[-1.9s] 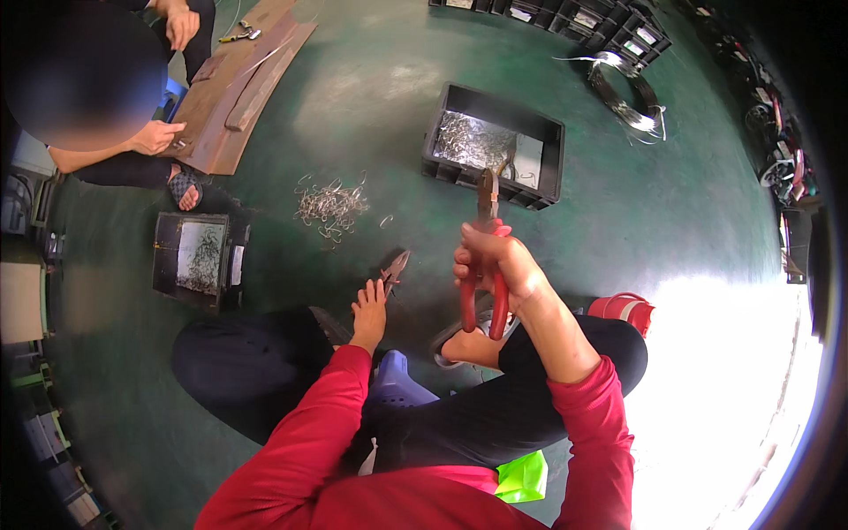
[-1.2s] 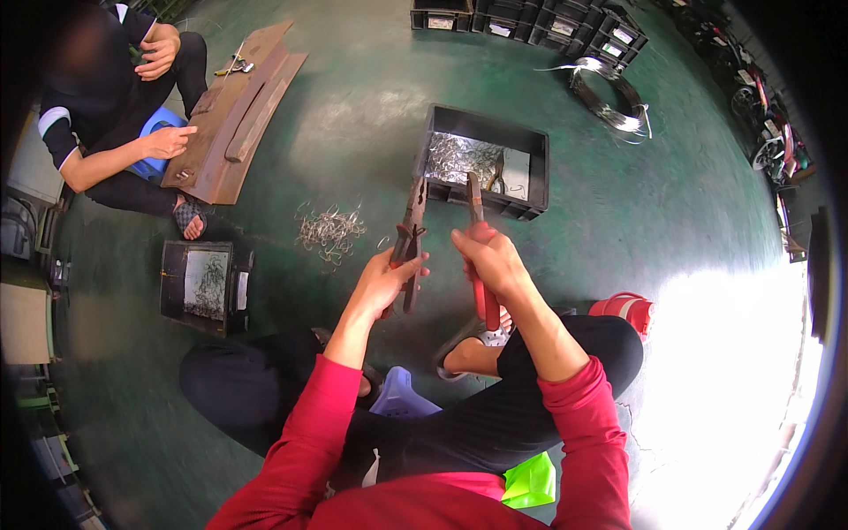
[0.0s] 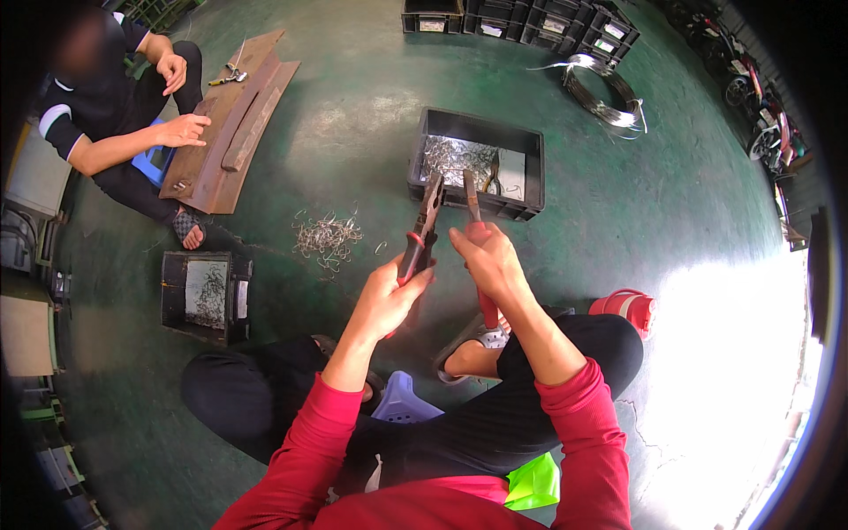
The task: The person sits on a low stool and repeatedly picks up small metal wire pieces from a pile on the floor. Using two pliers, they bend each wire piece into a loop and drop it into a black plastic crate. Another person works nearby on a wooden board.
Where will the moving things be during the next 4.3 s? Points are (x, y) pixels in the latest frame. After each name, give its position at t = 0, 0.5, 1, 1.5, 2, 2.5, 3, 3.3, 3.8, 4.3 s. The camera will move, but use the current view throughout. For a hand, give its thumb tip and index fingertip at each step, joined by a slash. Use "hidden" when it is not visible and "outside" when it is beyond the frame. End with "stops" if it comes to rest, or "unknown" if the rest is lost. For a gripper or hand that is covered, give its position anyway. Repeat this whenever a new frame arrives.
red-handled cutting pliers: (480, 242) (480, 243) (477, 244) (480, 243) (477, 245) (474, 246) (470, 254) (469, 256) (480, 252) (455, 274)
red-and-black combination pliers: (420, 244) (419, 244) (418, 241) (411, 239) (413, 240) (413, 238) (409, 242) (407, 243) (404, 272) (397, 319)
small metal wire piece: hidden hidden hidden hidden hidden hidden (443, 185) (442, 186) (429, 196) (413, 208)
left hand: (429, 271)/(432, 263) (426, 270)/(422, 266) (426, 268)/(422, 259) (422, 265)/(415, 249) (424, 269)/(417, 248) (423, 269)/(417, 254) (410, 262)/(403, 239) (405, 262)/(398, 235) (411, 288)/(401, 272) (382, 222)/(382, 197)
right hand: (452, 231)/(472, 243) (452, 235)/(468, 258) (450, 236)/(468, 249) (451, 232)/(468, 245) (446, 235)/(467, 248) (447, 237)/(464, 258) (443, 245)/(454, 269) (443, 242)/(450, 266) (457, 232)/(459, 253) (438, 263)/(435, 286)

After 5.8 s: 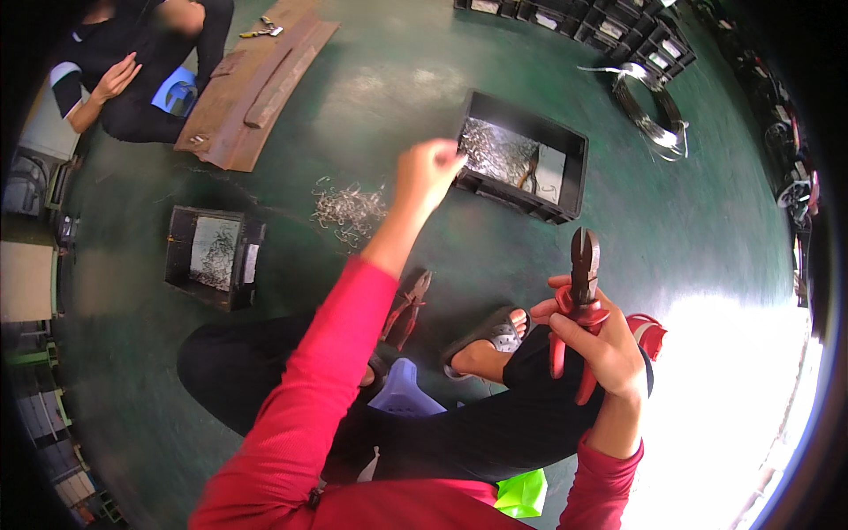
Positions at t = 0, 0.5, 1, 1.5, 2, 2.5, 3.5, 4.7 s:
red-handled cutting pliers: (580, 313) (609, 301) (575, 306) (477, 290) (464, 260) (445, 280) (476, 266) (495, 271)
small metal wire piece: hidden (402, 231) (418, 186) (352, 173) (324, 194) (356, 197) (396, 196) (425, 222)
left hand: (461, 158)/(451, 150) (395, 231)/(392, 228) (416, 194)/(421, 192) (362, 180)/(372, 171) (332, 195)/(341, 185) (349, 194)/(358, 183) (344, 191)/(364, 169) (406, 243)/(428, 228)
right hand: (552, 318)/(550, 285) (587, 300)/(588, 274) (550, 314)/(551, 277) (449, 309)/(450, 288) (432, 285)/(436, 262) (423, 304)/(417, 291) (447, 284)/(460, 277) (474, 286)/(489, 272)

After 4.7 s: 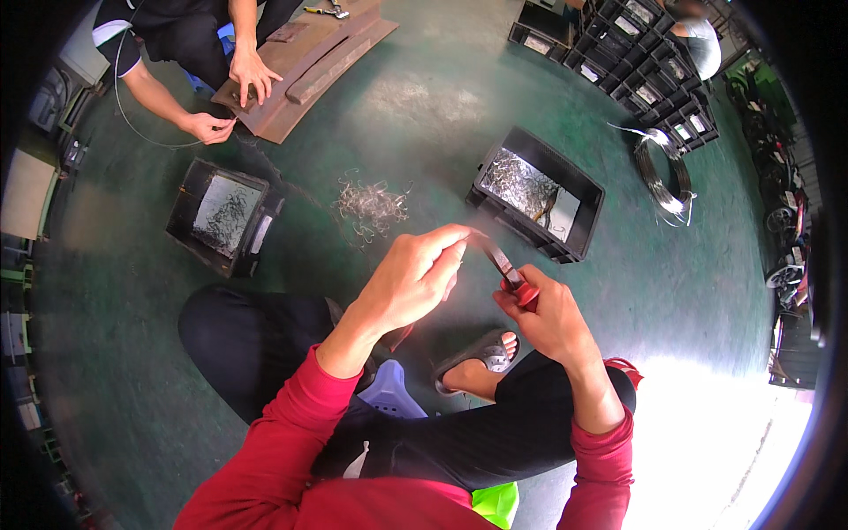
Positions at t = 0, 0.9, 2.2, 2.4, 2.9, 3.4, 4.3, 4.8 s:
red-handled cutting pliers: (521, 289) (521, 295) (527, 292) (526, 284) (490, 302) (485, 299) (505, 289) (520, 283)
small metal wire piece: (469, 232) (478, 238) (494, 246) (489, 237) (463, 223) (463, 219) (465, 224) (469, 231)
left hand: (458, 246)/(476, 238) (468, 250)/(494, 242) (480, 259)/(497, 246) (476, 249)/(495, 239) (452, 220)/(458, 205) (449, 224)/(455, 214) (453, 229)/(435, 262) (453, 230)/(442, 275)
right hand: (501, 299)/(514, 289) (498, 307)/(507, 304) (501, 288)/(518, 283) (504, 284)/(520, 277) (471, 313)/(469, 313) (464, 307)/(451, 308) (487, 294)/(503, 289) (520, 294)/(528, 273)

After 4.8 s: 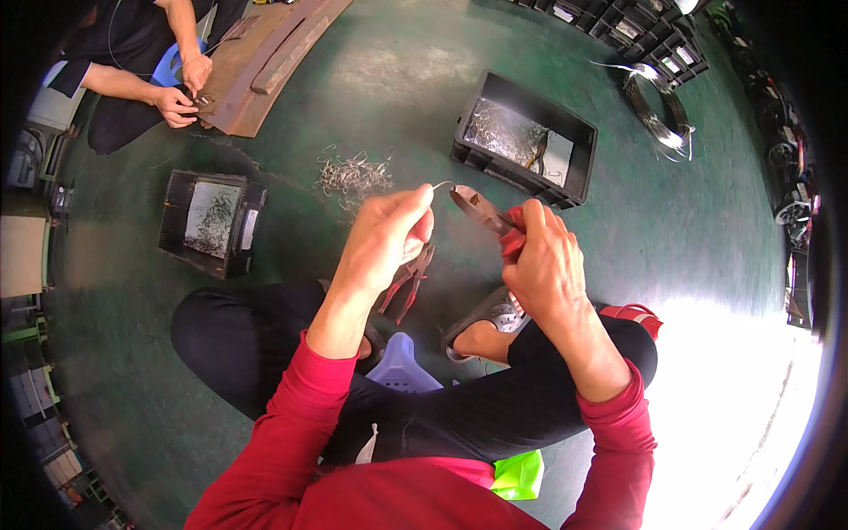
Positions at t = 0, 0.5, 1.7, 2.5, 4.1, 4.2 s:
red-handled cutting pliers: (511, 233) (519, 231) (506, 250) (457, 261) (533, 221) (533, 222)
small metal wire piece: (443, 184) (445, 190) (445, 198) (410, 179) hidden hidden
left hand: (422, 185)/(417, 236) (430, 194)/(429, 224) (437, 194)/(444, 192) (407, 181)/(415, 169) (407, 320)/(407, 276) (404, 318)/(406, 274)
right hand: (514, 245)/(518, 221) (523, 241)/(525, 218) (486, 262)/(500, 255) (429, 267)/(426, 277) (520, 189)/(507, 215) (520, 189)/(508, 215)

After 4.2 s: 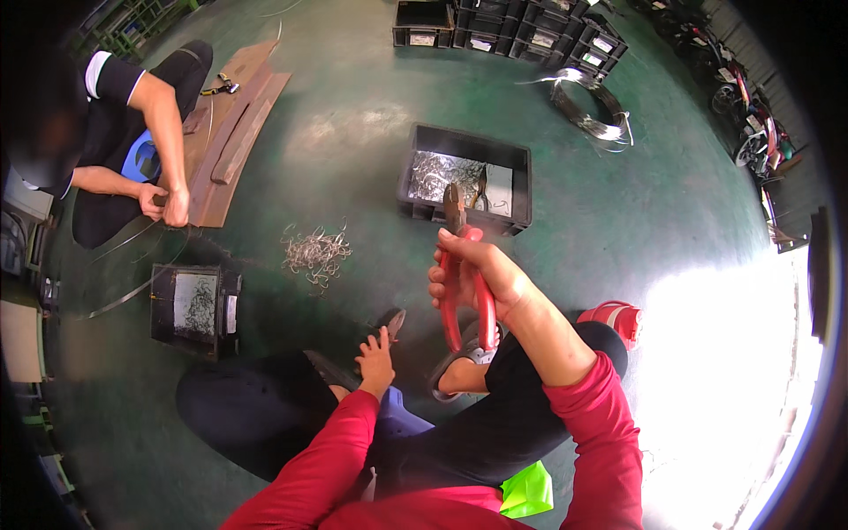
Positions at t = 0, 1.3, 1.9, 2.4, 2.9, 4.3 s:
red-and-black combination pliers: (388, 334) (391, 322) (392, 245) (398, 247) (399, 247) (393, 250)
left hand: (390, 368)/(382, 328) (396, 337)/(385, 328) (402, 289)/(402, 263) (407, 290)/(405, 266) (409, 289)/(404, 258) (389, 286)/(380, 236)
right hand: (442, 229)/(439, 255) (437, 227)/(436, 249) (441, 236)/(460, 259) (437, 235)/(462, 253) (433, 240)/(457, 258) (430, 240)/(443, 274)

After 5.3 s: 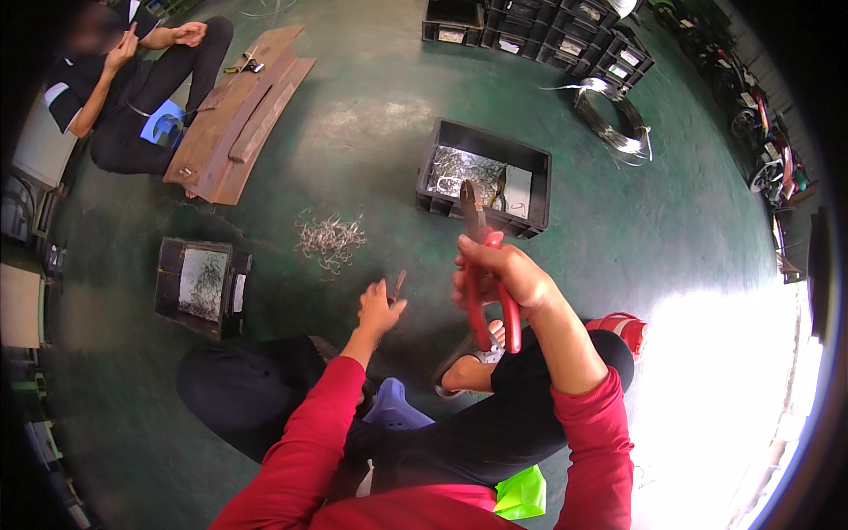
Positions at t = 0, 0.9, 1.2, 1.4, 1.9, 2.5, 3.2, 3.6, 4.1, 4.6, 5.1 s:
red-handled cutting pliers: (484, 257) (547, 248) (569, 253) (557, 254) (534, 254) (490, 273) (455, 295) (451, 300) (469, 294) (467, 289) (467, 287)
red-and-black combination pliers: (394, 297) (375, 318) stops
small metal wire piece: hidden hidden hidden hidden hidden (394, 190) (391, 248) (391, 254) (410, 263) (411, 260) (415, 257)
left hand: (400, 304)/(381, 279) (458, 127)/(442, 113) (347, 232)/(344, 218) (346, 248)/(345, 229) (366, 222)/(360, 217) (388, 200)/(386, 186) (382, 253)/(396, 247) (381, 258)/(396, 250) (396, 274)/(411, 264) (390, 281)/(398, 272) (395, 278)/(403, 265)
right hand: (463, 237)/(461, 269) (520, 242)/(525, 237) (541, 257)/(546, 237) (532, 261)/(538, 240) (512, 255)/(519, 243) (469, 293)/(469, 270) (444, 318)/(444, 297) (437, 321)/(438, 302) (444, 309)/(458, 303) (439, 297)/(454, 287) (440, 285)/(451, 270)

